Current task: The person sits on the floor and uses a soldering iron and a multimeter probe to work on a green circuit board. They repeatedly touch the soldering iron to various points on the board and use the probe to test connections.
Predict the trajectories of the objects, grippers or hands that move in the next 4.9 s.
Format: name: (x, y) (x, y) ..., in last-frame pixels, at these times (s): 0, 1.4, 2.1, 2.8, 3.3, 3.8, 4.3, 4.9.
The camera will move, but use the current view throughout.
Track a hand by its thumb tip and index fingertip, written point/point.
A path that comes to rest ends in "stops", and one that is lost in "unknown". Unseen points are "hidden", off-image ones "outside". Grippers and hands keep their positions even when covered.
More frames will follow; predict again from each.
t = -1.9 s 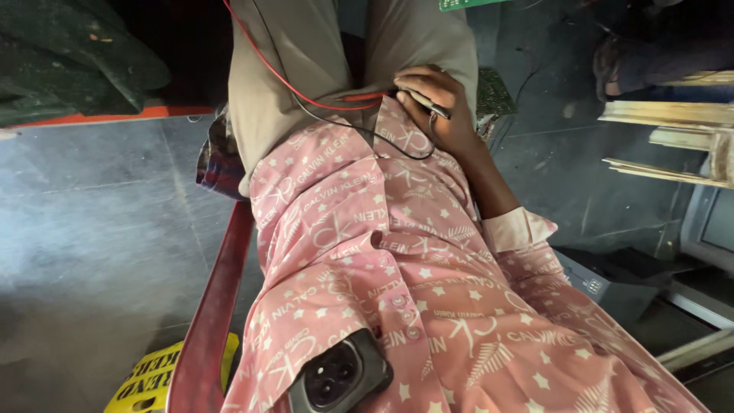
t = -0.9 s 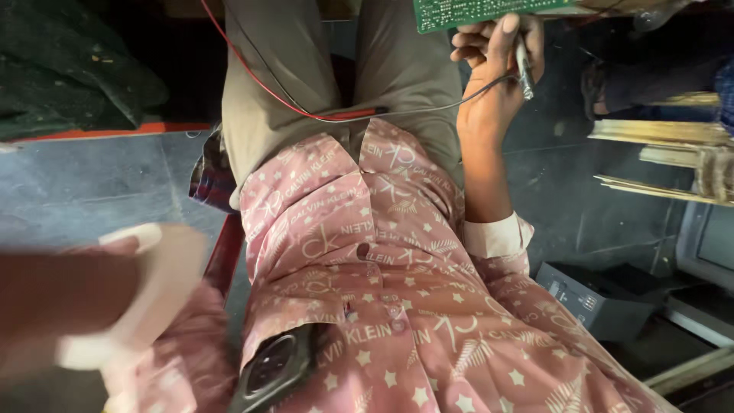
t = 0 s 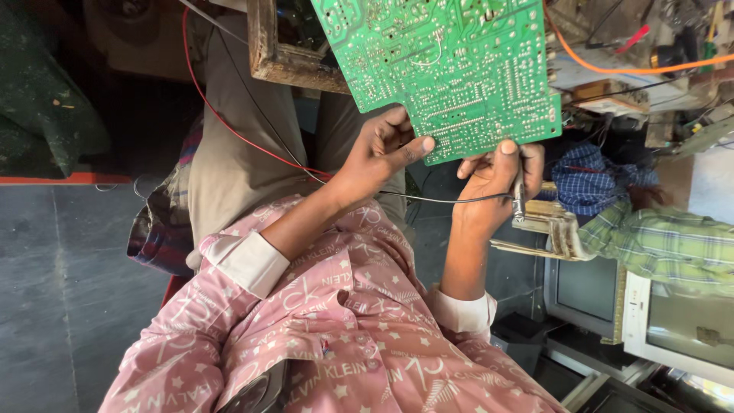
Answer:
green circuit board: (442, 57) (436, 59) (433, 64) (436, 67) (438, 84) stops
white probe with black lead: (518, 193) (522, 209) (520, 215) (518, 210) (532, 207) (487, 189) (493, 187) (484, 186)
left hand: (430, 147)/(434, 129) (425, 162)/(435, 142) (423, 166)/(433, 144) (424, 158)/(430, 147) (424, 156)/(431, 143) (424, 155)/(429, 145) (425, 156)/(428, 146) (425, 154)/(413, 155)
right hand: (512, 142)/(507, 146) (511, 161)/(508, 164) (510, 168)/(506, 173) (510, 163)/(503, 165) (536, 197)/(558, 165) (469, 153)/(482, 142) (468, 156)/(479, 144) (465, 151)/(472, 140)

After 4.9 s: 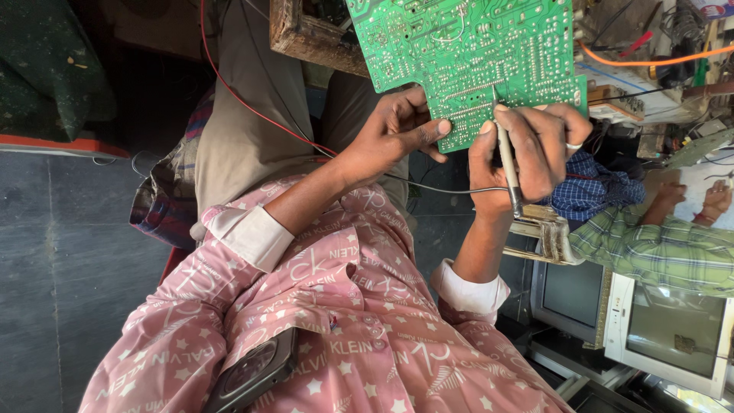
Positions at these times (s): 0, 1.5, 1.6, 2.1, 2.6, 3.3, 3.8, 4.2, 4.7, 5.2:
left hand: (445, 125)/(431, 126) (446, 128)/(443, 123) (447, 127)/(446, 121) (444, 127)/(443, 121) (444, 127)/(447, 121) (446, 126)/(438, 126) (446, 126)/(445, 121) (446, 124)/(425, 128) (445, 126)/(439, 126) (447, 124)/(432, 126)

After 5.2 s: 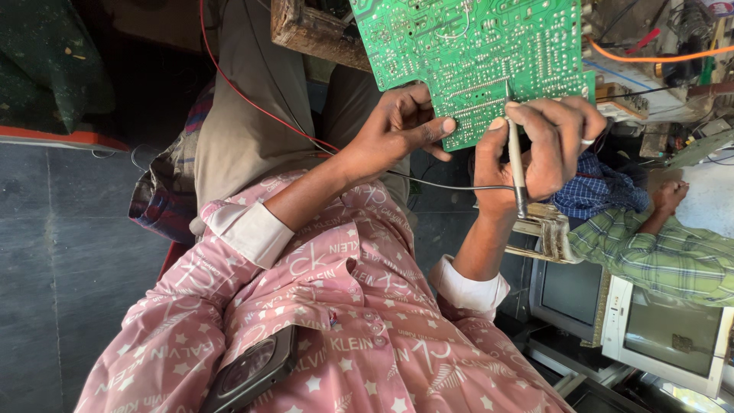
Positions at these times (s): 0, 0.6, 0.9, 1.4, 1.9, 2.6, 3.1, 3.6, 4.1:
left hand: (452, 121)/(436, 123) (450, 124)/(454, 115) (450, 122)/(443, 120) (451, 122)/(447, 121) (451, 122)/(435, 126) (447, 125)/(448, 121) (448, 123)/(455, 116) (447, 124)/(451, 117) (447, 122)/(457, 113)
right hand: (498, 118)/(508, 106) (498, 116)/(510, 103) (505, 112)/(516, 103) (491, 118)/(505, 108) (490, 117)/(500, 106) (486, 122)/(498, 110) (485, 120)/(495, 109) stops

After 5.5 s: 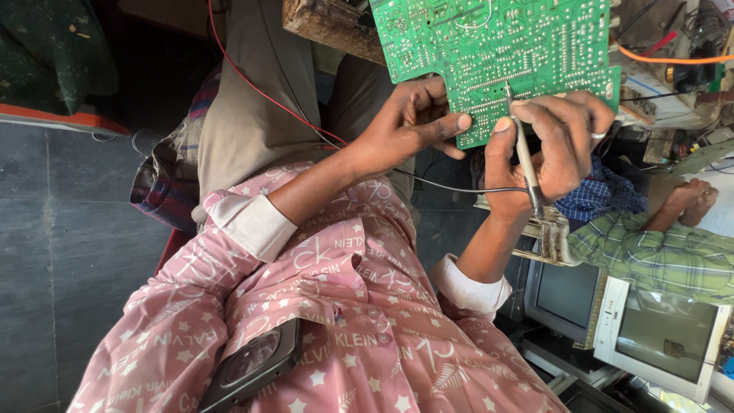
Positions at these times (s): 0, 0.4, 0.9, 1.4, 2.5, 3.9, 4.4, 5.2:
green circuit board: (495, 46) (493, 47) (491, 49) (490, 50) (530, 17) (521, 46) (533, 52) (562, 37)
white probe with black lead: (524, 153) (522, 153) (524, 153) (533, 157) (539, 182) (536, 179) (559, 184) (543, 180)
left hand: (466, 121)/(477, 105) (468, 119)/(474, 111) (464, 120)/(472, 108) (463, 120)/(472, 109) (504, 124)/(473, 122) (497, 131)/(460, 122) (505, 133)/(473, 127) (497, 121)/(506, 88)
right hand: (503, 115)/(514, 104) (502, 117)/(513, 106) (503, 119)/(517, 106) (514, 121)/(530, 107) (524, 135)/(537, 125) (516, 131)/(534, 122) (539, 145)/(557, 132) (524, 143)/(539, 130)

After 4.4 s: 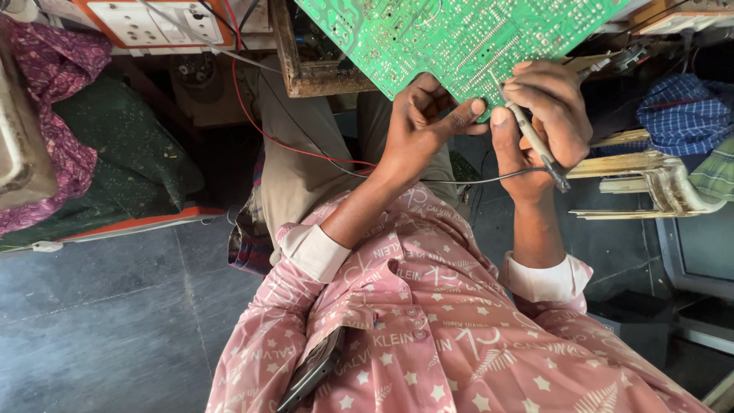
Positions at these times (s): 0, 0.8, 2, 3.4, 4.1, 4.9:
green circuit board: (453, 34) (460, 17) hidden (435, 14) stops
white probe with black lead: (530, 133) (515, 135) (469, 152) (512, 156) (450, 114) (448, 109)
red multimeter probe: hidden hidden (372, 163) (322, 148) (359, 104) (370, 100)
left hand: (477, 104)/(447, 111) (456, 100)/(456, 68) (360, 168)/(358, 158) (364, 134)/(368, 108) (394, 90)/(381, 69) (402, 86)/(395, 67)
right hand: (495, 106)/(507, 89) (483, 110)/(492, 93) (443, 142)/(444, 122) (492, 118)/(479, 91) (428, 88)/(438, 66) (423, 78)/(426, 62)

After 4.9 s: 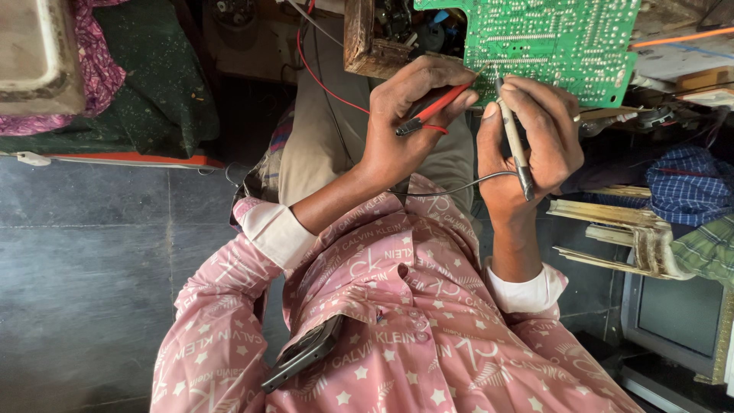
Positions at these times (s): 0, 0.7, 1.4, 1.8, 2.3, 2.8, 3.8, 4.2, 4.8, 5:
green circuit board: (546, 46) (546, 46) (546, 46) (546, 46) (546, 46) (546, 46) (546, 46) (546, 46) (584, 15) (577, 16)
white probe with black lead: (513, 138) (512, 135) (512, 135) (513, 137) (546, 140) (547, 146) (571, 145) (572, 145) (610, 157) (672, 149)
red multimeter probe: (436, 107) (437, 106) (437, 104) (435, 104) (443, 105) (444, 107) (445, 107) (446, 109) (450, 72) (454, 79)
left hand: (471, 101)/(472, 80) (473, 100)/(472, 79) (471, 97)/(470, 74) (473, 97)/(468, 75) (482, 100)/(477, 80) (482, 102)/(477, 82) (482, 104)/(478, 84) (483, 104)/(479, 84) (487, 70)/(481, 60) (495, 79)/(491, 58)
right hand: (495, 99)/(506, 85) (495, 97)/(504, 82) (497, 100)/(505, 88) (498, 96)/(508, 82) (526, 111)/(544, 98) (529, 116)/(547, 104) (556, 113)/(578, 101) (556, 112)/(580, 100) (605, 126)/(643, 103) (643, 120)/(715, 103)

